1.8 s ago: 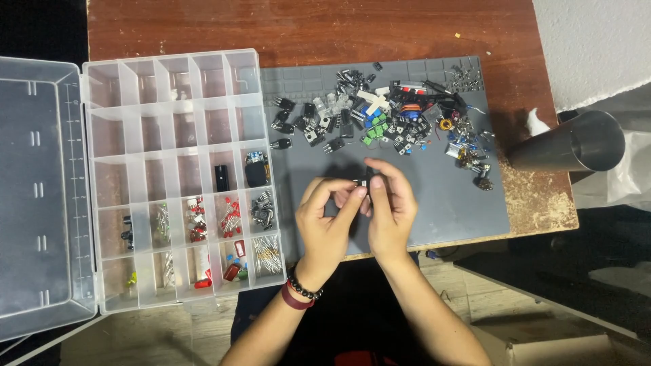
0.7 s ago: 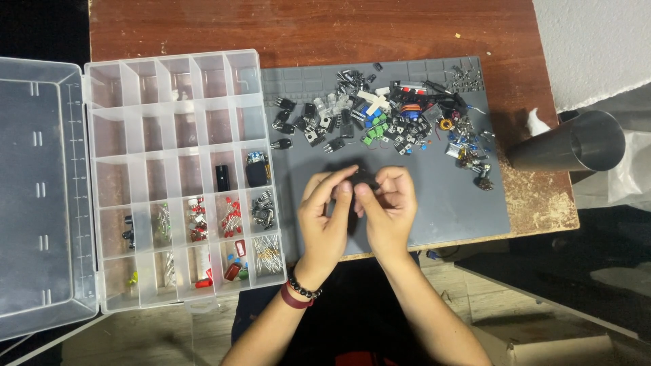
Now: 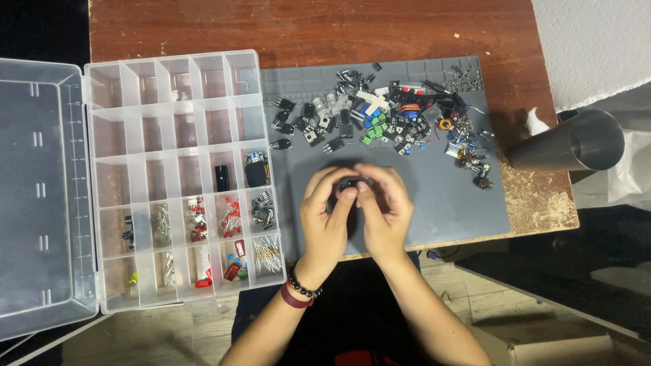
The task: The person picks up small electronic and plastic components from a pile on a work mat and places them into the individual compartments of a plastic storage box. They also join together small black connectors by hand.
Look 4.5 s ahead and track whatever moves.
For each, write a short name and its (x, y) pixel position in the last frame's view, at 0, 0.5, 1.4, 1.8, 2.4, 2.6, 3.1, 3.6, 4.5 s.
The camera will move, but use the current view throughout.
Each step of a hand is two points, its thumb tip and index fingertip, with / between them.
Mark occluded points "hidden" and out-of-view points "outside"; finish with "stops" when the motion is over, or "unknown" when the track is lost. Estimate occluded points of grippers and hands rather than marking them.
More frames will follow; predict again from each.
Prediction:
black plastic socket connector: (352, 187) (338, 205) (349, 184) (351, 195) (354, 182) (357, 179) (354, 180) (355, 183) (353, 189)
left hand: (353, 185)/(355, 169) (304, 188)/(344, 210) (349, 185)/(345, 171) (342, 183)/(345, 214) (339, 182)/(342, 170) (354, 190)/(350, 163) (355, 186)/(347, 161) (343, 185)/(355, 164) (334, 184)/(349, 204)
right hand: (362, 180)/(360, 168) (338, 202)/(330, 186) (360, 181)/(362, 185) (361, 186)/(356, 176) (361, 184)/(368, 174) (361, 185)/(364, 168) (358, 183)/(355, 166) (360, 183)/(366, 180) (368, 182)/(364, 182)

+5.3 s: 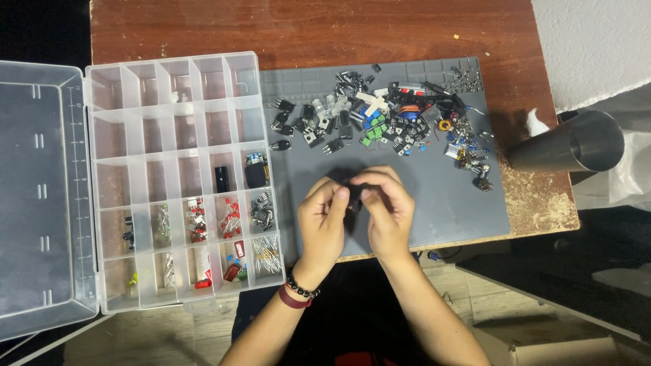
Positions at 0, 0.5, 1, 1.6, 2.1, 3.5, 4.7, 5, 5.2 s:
black plastic socket connector: (354, 193) (369, 178) (367, 182) (361, 184) (370, 190) (361, 183) (221, 180) (228, 179) (229, 177)
left hand: (344, 183)/(348, 210) (354, 188)/(359, 171) (349, 183)/(357, 167) (351, 191)/(351, 165) (364, 192)/(358, 183) (357, 189)/(353, 167) (342, 191)/(343, 190) (350, 187)/(352, 178) (358, 187)/(362, 174)
right hand: (361, 189)/(352, 179) (360, 182)/(364, 157) (363, 180)/(366, 158) (373, 180)/(369, 180) (388, 177)/(371, 189) (370, 178)/(361, 167) (222, 170)/(216, 168) (233, 161)/(228, 164) (235, 162)/(233, 170)

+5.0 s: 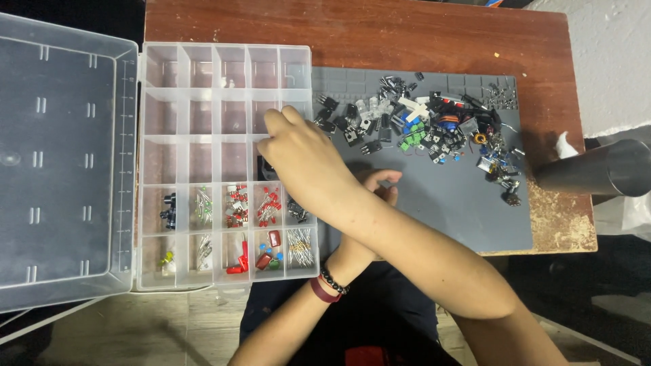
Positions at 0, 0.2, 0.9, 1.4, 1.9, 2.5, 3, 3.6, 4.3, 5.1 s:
blue micro servo with orange cable: (449, 122) (449, 122) (449, 122) (447, 125) (431, 139) (399, 171) (416, 162) (448, 166) (471, 162) (489, 163)
left hand: (385, 187)/(387, 178) (393, 188)/(397, 175) (389, 186)/(396, 175) (391, 185)/(398, 176) (387, 179)/(383, 147) (400, 182)/(393, 156) (403, 179)/(405, 162) (406, 181)/(409, 177) (396, 179)/(401, 176) (369, 174)/(378, 175)
right hand: (274, 150)/(269, 152) (276, 152)/(273, 159) (436, 115)/(444, 99) (446, 131)/(454, 116) (419, 143)/(434, 130) (395, 180)/(402, 161) (412, 172)/(423, 151) (438, 168)/(440, 154) (469, 164)/(461, 158) (473, 169)/(477, 154)

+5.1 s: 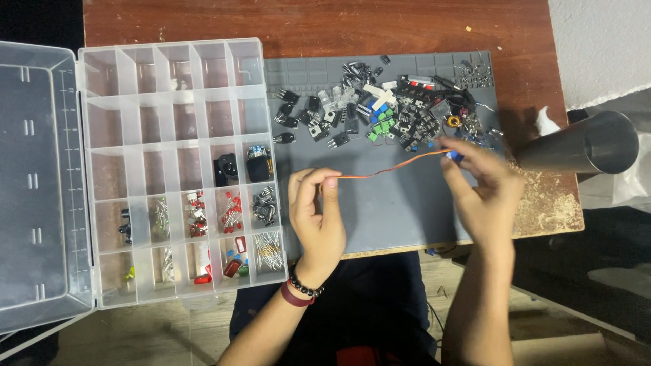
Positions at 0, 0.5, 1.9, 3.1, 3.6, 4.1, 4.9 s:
blue micro servo with orange cable: (455, 155) (505, 143) (369, 179) (327, 173) (356, 176) (369, 183) (374, 196)
left hand: (328, 175)/(338, 175) (327, 180)/(340, 179) (374, 182)/(371, 164) (327, 182)/(328, 168) (357, 187)/(347, 171) (372, 191)/(368, 168) (381, 201)/(378, 187)
right hand: (443, 160)/(445, 144) (505, 150)/(521, 139) (386, 173)/(380, 168) (535, 109)/(533, 107) (507, 129)/(526, 113) (389, 168)/(385, 166) (367, 194)/(365, 184)

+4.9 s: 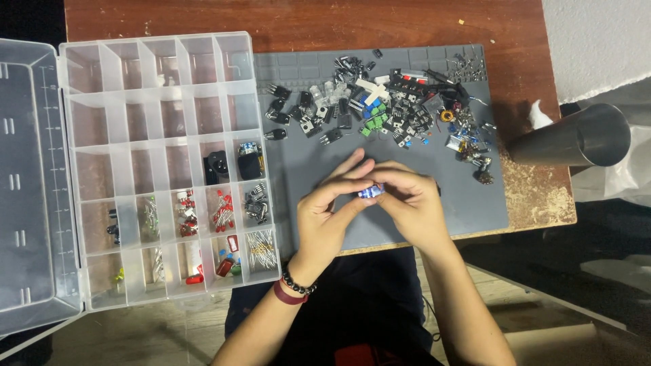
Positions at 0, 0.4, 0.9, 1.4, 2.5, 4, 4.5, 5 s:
blue micro servo with orange cable: (370, 191) (355, 172) (364, 178) (367, 175) (363, 189) (373, 194) (359, 181) (367, 181)
left hand: (378, 196)/(374, 183) (358, 180)/(353, 165) (370, 184)/(366, 168) (372, 181)/(369, 164) (365, 192)/(364, 178) (380, 202)/(373, 183) (364, 188)/(355, 171) (372, 189)/(366, 172)
right hand: (363, 190)/(361, 180) (368, 189)/(364, 183) (383, 172)/(381, 171) (385, 182)/(382, 179) (362, 189)/(363, 181) (376, 176)/(378, 175) (353, 198)/(356, 197) (375, 200)/(373, 196)

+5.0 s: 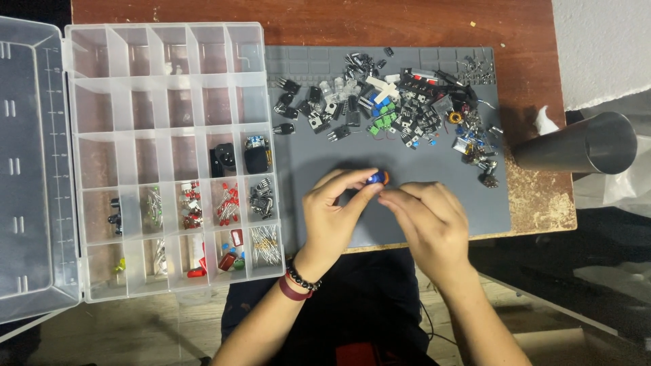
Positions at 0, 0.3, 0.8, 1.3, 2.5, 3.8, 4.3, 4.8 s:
blue micro servo with orange cable: (377, 178) (386, 188) (386, 189) (379, 181) (331, 123) (250, 113) stops
left hand: (381, 185)/(376, 169) (392, 196)/(389, 178) (388, 195)/(386, 178) (377, 186)/(375, 169) (368, 176)/(368, 167) (361, 191)/(353, 197) (372, 177)/(380, 173) (372, 177)/(379, 171)
right hand: (384, 197)/(383, 193) (392, 190)/(397, 184) (395, 178)/(400, 177) (391, 172)/(390, 163) (332, 137)/(343, 109) (279, 99)/(275, 92) (456, 132)/(465, 119) (437, 114)/(455, 106)

